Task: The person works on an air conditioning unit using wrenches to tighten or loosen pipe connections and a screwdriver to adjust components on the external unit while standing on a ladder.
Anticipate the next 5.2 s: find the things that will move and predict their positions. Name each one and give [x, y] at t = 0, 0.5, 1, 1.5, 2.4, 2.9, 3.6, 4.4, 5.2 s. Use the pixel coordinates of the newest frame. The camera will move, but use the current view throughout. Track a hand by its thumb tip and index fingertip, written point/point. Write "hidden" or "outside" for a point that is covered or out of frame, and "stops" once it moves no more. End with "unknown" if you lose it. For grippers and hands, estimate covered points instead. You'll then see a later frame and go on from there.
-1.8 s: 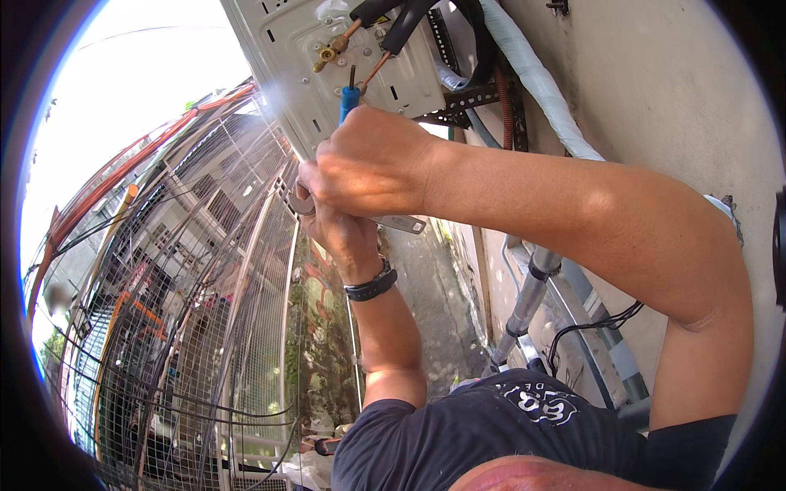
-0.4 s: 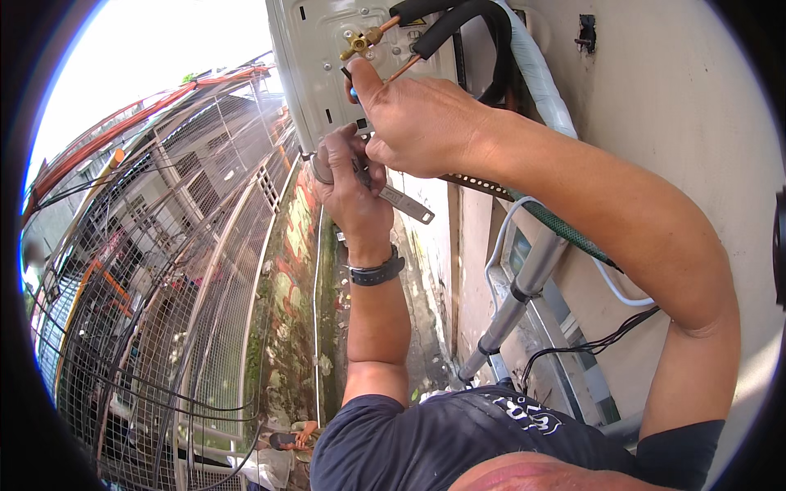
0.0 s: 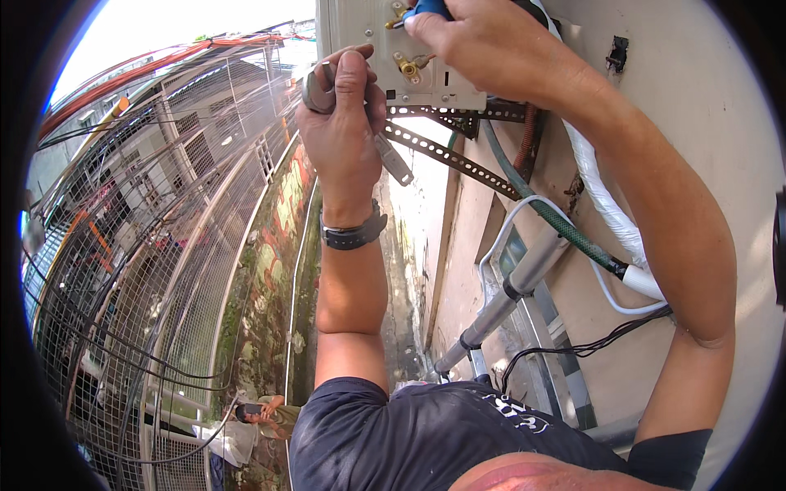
silver adjustable wrench: [375, 139] [354, 100] [374, 105] [394, 112] [409, 188] [386, 189] [406, 202] [408, 210] [423, 213]
left hand: [349, 52]/[369, 53] outside outside [431, 73]/[424, 68] [391, 131]/[403, 130] [359, 134]/[373, 133] [386, 147]/[400, 150] [395, 155]/[404, 158] [411, 158]/[422, 161]
right hand: [414, 30]/[424, 20] [427, 14]/outside [424, 25]/outside [447, 6]/outside outside [454, 55]/[449, 44] [442, 68]/[437, 49] [463, 32]/[460, 25] outside

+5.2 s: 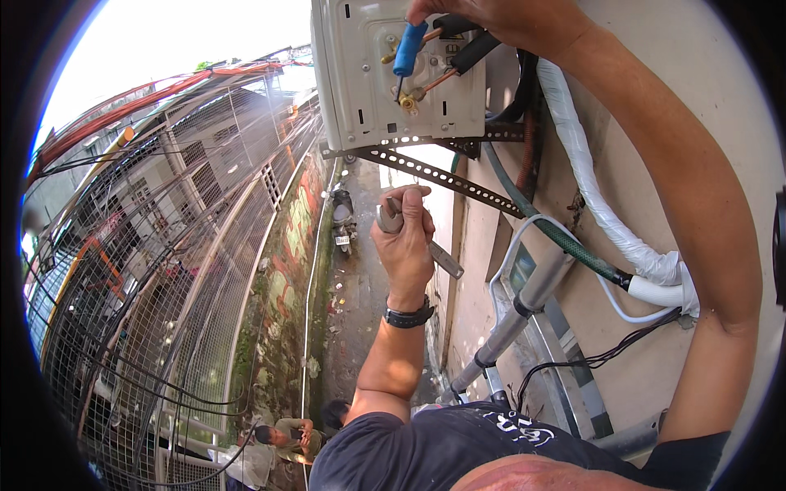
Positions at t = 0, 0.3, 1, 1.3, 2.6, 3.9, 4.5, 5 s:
blue three-way hex key: [411, 43] [410, 47] [407, 59] [390, 46] hidden outside outside outside
silver adjustable wrench: [425, 243] [427, 241] [470, 241] [459, 249] [516, 177] hidden [512, 305] [510, 305]
left hand: [409, 190]/[420, 192] [412, 186]/[424, 190] [466, 181]/[476, 188] [450, 190]/[462, 196] [527, 196]/[526, 202] [507, 290]/[497, 287] [518, 316]/[514, 311] [515, 318]/[514, 313]
right hand: [426, 16]/[443, 5] [359, 68]/[354, 65] [402, 29]/outside [381, 72]/[419, 29] unknown

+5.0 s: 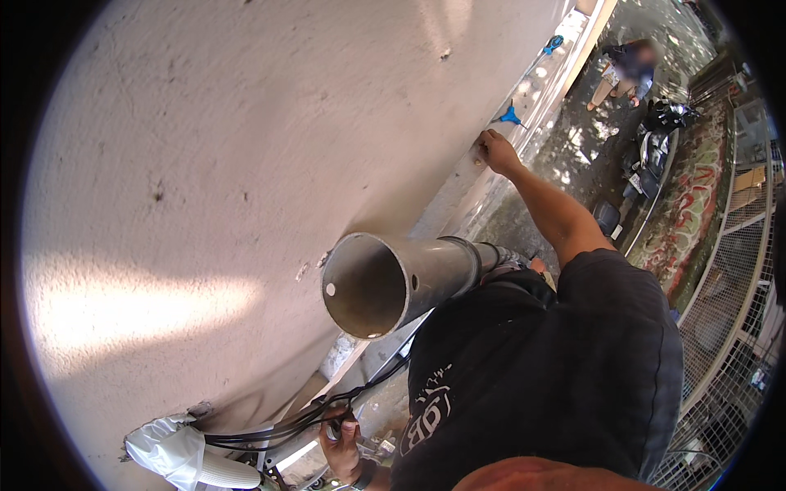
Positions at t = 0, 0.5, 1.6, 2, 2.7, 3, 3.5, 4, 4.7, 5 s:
silver adjustable wrench: [344, 430] [357, 444] outside outside outside outside outside outside outside outside
left hand: [351, 421]/[346, 412] [353, 422]/[349, 411] outside outside outside outside unknown
right hand: [482, 147]/[481, 139] [469, 157]/[473, 151] outside outside unknown

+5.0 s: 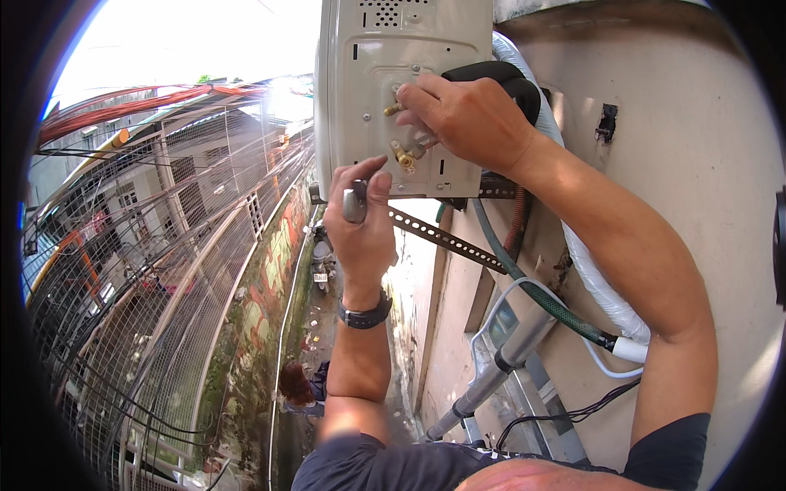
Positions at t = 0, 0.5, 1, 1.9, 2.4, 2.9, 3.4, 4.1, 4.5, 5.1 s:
silver adjustable wrench: [355, 203] [182, 342] hidden hidden hidden hidden hidden [364, 209] [382, 225] [377, 243]
left hand: [387, 174]/[382, 164] outside outside outside outside outside unknown
right hand: [408, 121]/[412, 106] [415, 115]/[411, 100] [381, 108]/[383, 86] [511, 112]/[514, 103] [517, 87]/[516, 80] [501, 86]/[501, 84] [469, 74]/[471, 74] [424, 168]/[419, 156] [416, 175]/[409, 162] [399, 180]/[414, 162]

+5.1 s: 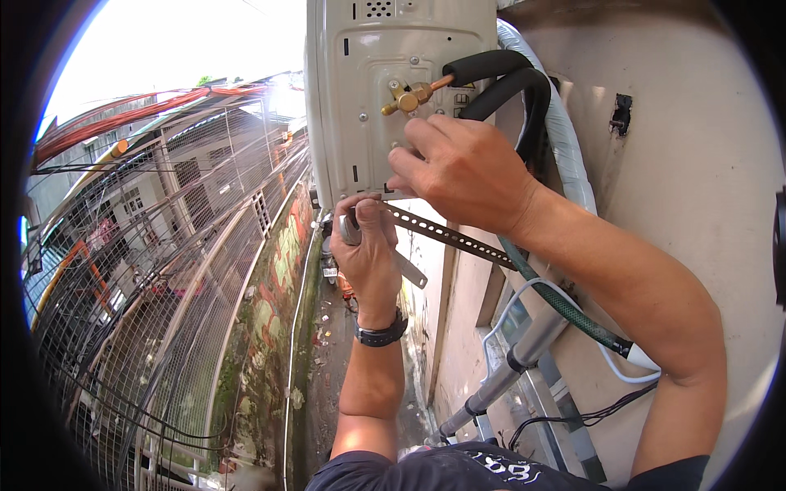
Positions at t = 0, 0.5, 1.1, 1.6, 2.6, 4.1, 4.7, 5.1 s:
silver adjustable wrench: [383, 250] [381, 246] [367, 206] [351, 150] [351, 180] [365, 173] [375, 168] [484, 94]
left hand: [366, 199]/[378, 198] [369, 197]/[370, 186] [369, 146]/[363, 132] [380, 113]/[372, 105] [367, 134]/[365, 123] [384, 128]/[379, 116] [312, 122]/[344, 106] [420, 117]/[394, 95]
right hand: [404, 183]/[419, 164] [424, 185]/[424, 166] [438, 191]/[441, 170] [412, 117]/[398, 92] [394, 116]/[385, 100] [414, 113]/[403, 91] [398, 205]/[386, 141] [486, 103]/[484, 94]

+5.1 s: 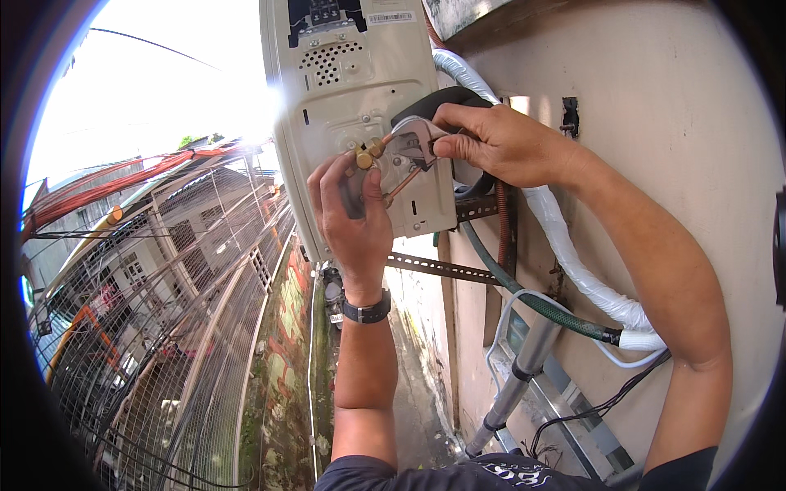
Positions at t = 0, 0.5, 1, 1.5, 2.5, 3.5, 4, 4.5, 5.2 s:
silver adjustable wrench: [424, 140] [388, 143] [379, 132] [378, 150] [420, 142] [409, 127] [385, 136] [374, 138] [381, 148]
left hand: [375, 172]/[349, 156] [361, 172]/[332, 158] [365, 172]/[336, 158] [353, 177]/[340, 163] [366, 168]/[359, 146] [371, 174]/[320, 148] [372, 175]/[346, 157] [372, 170]/[346, 161] [361, 171]/[343, 160]
right hand: [425, 149]/[426, 138] [400, 139]/[396, 131] [386, 129]/[385, 120] [387, 149]/[357, 133] [434, 146]/[423, 106] [421, 133]/[406, 94] [402, 126]/[370, 120] [385, 127]/[387, 115] [393, 138]/[394, 129]

